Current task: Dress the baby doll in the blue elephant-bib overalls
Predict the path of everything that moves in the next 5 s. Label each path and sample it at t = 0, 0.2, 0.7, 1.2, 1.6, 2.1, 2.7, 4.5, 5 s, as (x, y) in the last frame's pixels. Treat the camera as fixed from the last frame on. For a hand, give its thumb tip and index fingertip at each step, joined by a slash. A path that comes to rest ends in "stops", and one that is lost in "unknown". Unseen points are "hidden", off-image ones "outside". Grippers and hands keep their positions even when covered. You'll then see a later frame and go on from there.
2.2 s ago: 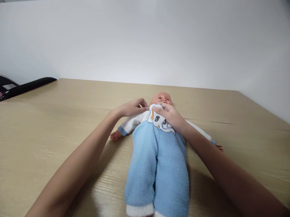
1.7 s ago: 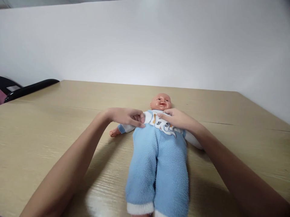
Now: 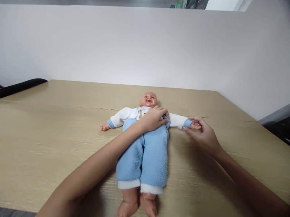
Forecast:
left hand: (168, 121)/(168, 118) (172, 122)/(172, 120) (172, 123)/(172, 121) (173, 121)/(172, 119) (173, 108)/(168, 110) (169, 107)/(166, 115) (165, 113)/(162, 114) (161, 112)/(161, 111) (159, 110)/(159, 103)
right hand: (184, 128)/(188, 120) (179, 117)/(182, 111) (171, 118)/(165, 114) (172, 122)/(163, 118) (163, 129)/(162, 120) (166, 125)/(163, 122) (166, 126)/(164, 125) unknown

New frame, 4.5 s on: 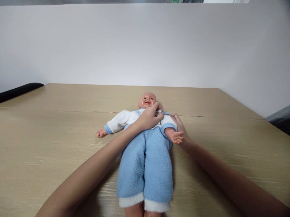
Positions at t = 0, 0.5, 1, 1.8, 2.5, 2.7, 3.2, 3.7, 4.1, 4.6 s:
baby doll in white shirt: (146, 134) (146, 134) (146, 134) (146, 135) (146, 135) (147, 135) (148, 134) (152, 133) stops
blue elephant-bib overalls: (145, 153) (146, 154) (145, 154) (145, 154) (144, 154) (144, 153) (147, 152) (153, 151) stops
left hand: (164, 114)/(163, 112) (161, 111)/(161, 104) (160, 115)/(162, 112) (164, 113)/(162, 112) (153, 111)/(152, 109) (137, 115)/(136, 113) (131, 122)/(127, 129) (132, 123)/(132, 127) (133, 124)/(133, 127) (160, 121)/(160, 117)

